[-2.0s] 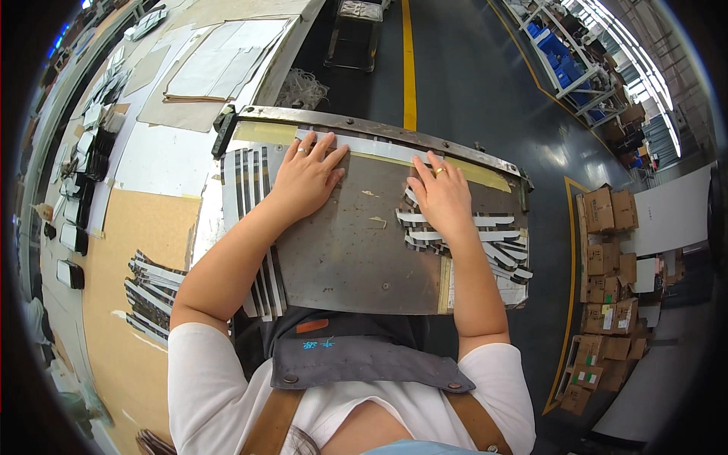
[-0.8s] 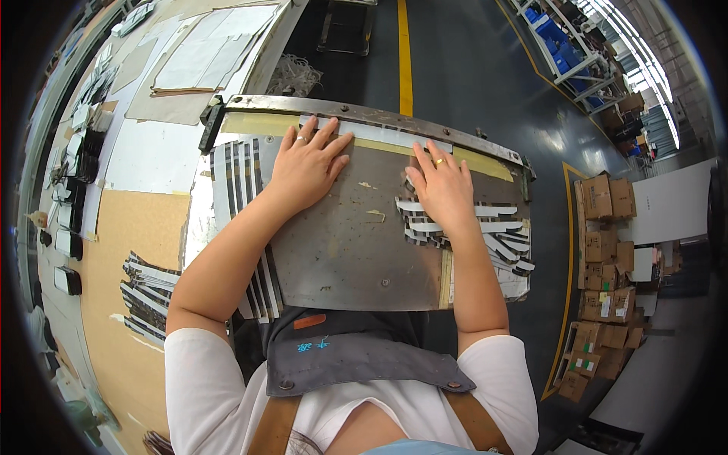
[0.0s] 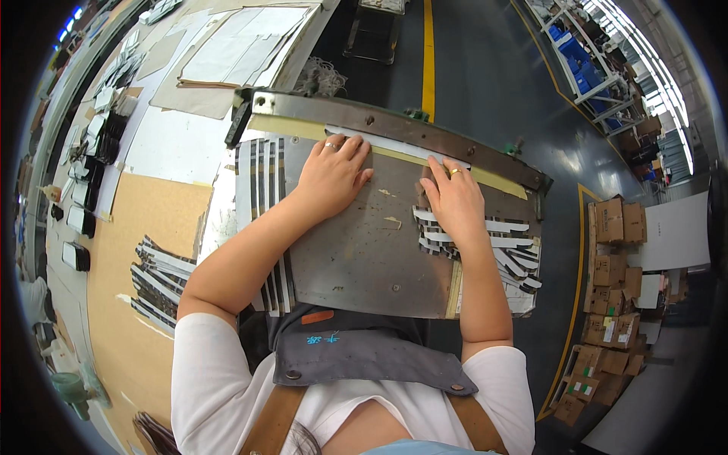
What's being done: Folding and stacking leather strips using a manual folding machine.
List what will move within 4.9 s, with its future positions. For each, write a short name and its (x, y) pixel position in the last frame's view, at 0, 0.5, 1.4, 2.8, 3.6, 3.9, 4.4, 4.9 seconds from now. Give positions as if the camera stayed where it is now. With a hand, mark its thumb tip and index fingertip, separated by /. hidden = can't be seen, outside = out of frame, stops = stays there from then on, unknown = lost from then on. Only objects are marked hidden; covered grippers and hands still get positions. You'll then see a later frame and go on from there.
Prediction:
white leather strip: (397, 147) (463, 185) (486, 211) (486, 211) hidden hidden hidden hidden
bundle of joined white leather strips: (264, 199) (268, 220) (316, 199) (303, 218) (303, 207) (315, 154) (330, 161) (343, 171)
white leather strip: hidden hidden (312, 145) (399, 143) (456, 165) (464, 197) (486, 208) hidden
left hand: (367, 170)/(364, 142) (263, 211)/(276, 192) (311, 209)/(319, 189) (358, 160)/(364, 136) (295, 206)/(304, 184) (313, 171)/(314, 141) (339, 179)/(349, 160) (335, 179)/(337, 168)
right hand: (425, 182)/(434, 158) (500, 218)/(501, 208) (338, 165)/(345, 165) (427, 177)/(434, 157) (484, 190)/(485, 179) (497, 203)/(496, 197) (358, 149)/(363, 137) (466, 69)/(465, 71)

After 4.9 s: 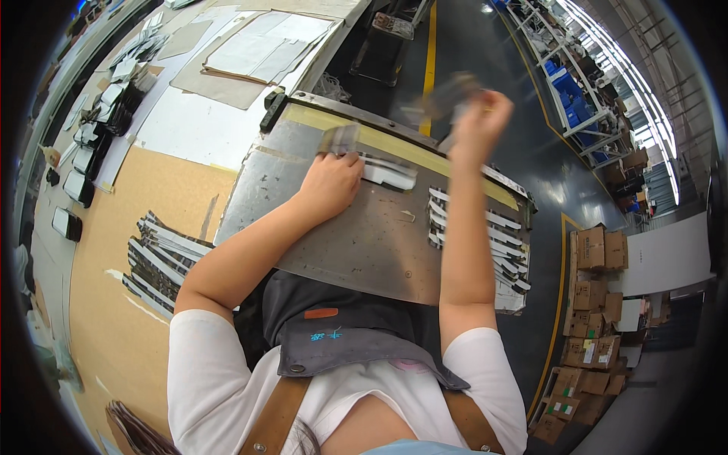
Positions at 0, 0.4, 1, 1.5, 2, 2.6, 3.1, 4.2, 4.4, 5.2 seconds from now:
bundle of joined white leather strips: (366, 166) (330, 162) (330, 162) (330, 162) (330, 162) (361, 146) (380, 152) hidden hidden hidden
white leather strip: (453, 100) (395, 141) (410, 149) (408, 150) (406, 150) (456, 212) (473, 220) hidden hidden hidden
white leather strip: hidden hidden hidden hidden hidden hidden hidden (526, 113) (541, 140) (582, 160)
white leather strip: hidden hidden hidden hidden hidden hidden hidden (403, 153) (408, 152) (437, 185)
left hand: (350, 178)/(352, 168) (372, 167)/(376, 149) (375, 164)/(377, 145) (376, 164)/(381, 146) (377, 167)/(380, 149) (363, 163)/(367, 146) (396, 191)/(400, 174) (397, 196)/(396, 175) (396, 187)/(394, 161) (438, 187)/(434, 180)
right hand: (475, 93)/(474, 94) (416, 152)/(418, 145) (446, 175)/(447, 165) (434, 186)/(444, 167) (437, 184)/(441, 166) (486, 232)/(489, 221) (391, 151)/(394, 143) (528, 119)/(526, 116) (549, 140)/(545, 139) (586, 156)/(582, 157)

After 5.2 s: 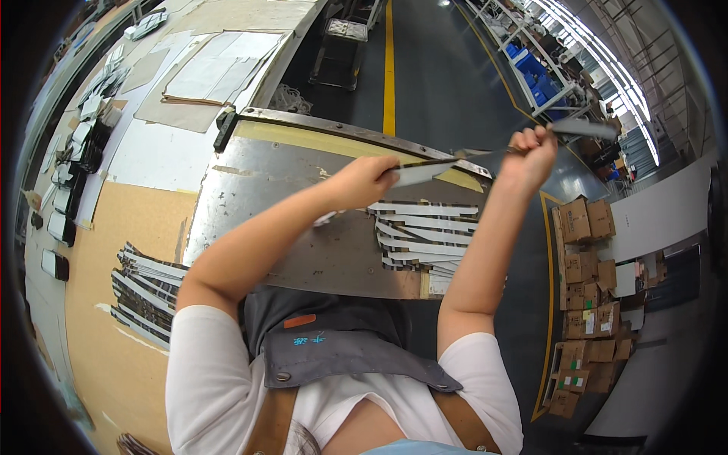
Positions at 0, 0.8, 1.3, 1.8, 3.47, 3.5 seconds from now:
white leather strip: (546, 133) (361, 149) (363, 148) (360, 154) (436, 197) (436, 197)
white leather strip: (392, 179) (321, 198) (321, 198) (321, 198) (350, 147) (356, 149)
left hand: (395, 180)/(392, 174) (335, 172)/(336, 150) (333, 167)/(337, 146) (334, 174)/(333, 149) (321, 149)/(317, 133) (324, 152)/(321, 138)
right hand: (548, 128)/(544, 129) (388, 170)/(389, 160) (392, 181)/(396, 162) (393, 181)/(397, 162) (421, 184)/(421, 174) (408, 181)/(409, 168)

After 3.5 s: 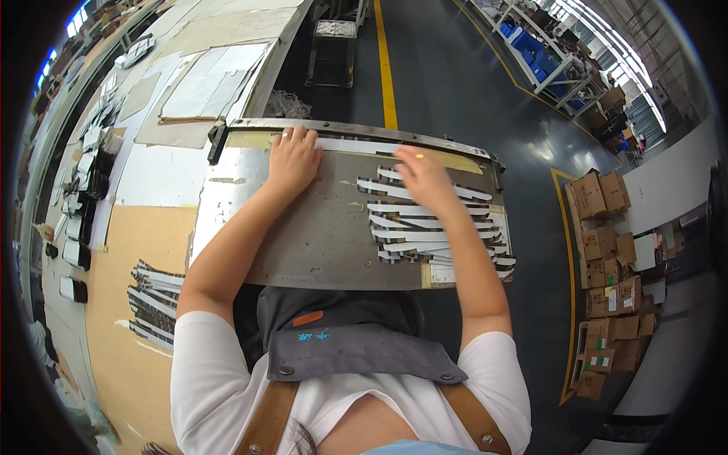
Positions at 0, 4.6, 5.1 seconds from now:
white leather strip: (341, 146) (354, 152) (407, 158)
right hand: (401, 170)/(400, 158) (395, 160)/(396, 152) (468, 164)/(461, 156)

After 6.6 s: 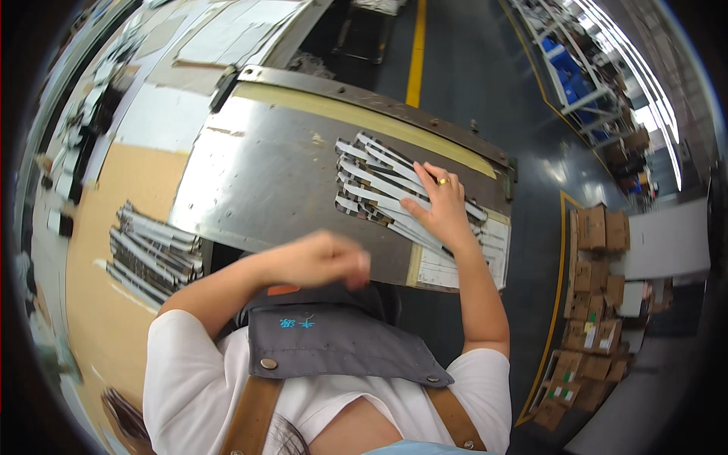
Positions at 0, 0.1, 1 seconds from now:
pile of folded leather strips: (398, 191) (376, 199) (134, 277)
left hand: (364, 258)/(362, 272) (351, 299)/(353, 300) (127, 269)/(134, 254)
right hand: (400, 204)/(418, 167) (386, 213)/(401, 177) (169, 291)/(147, 269)

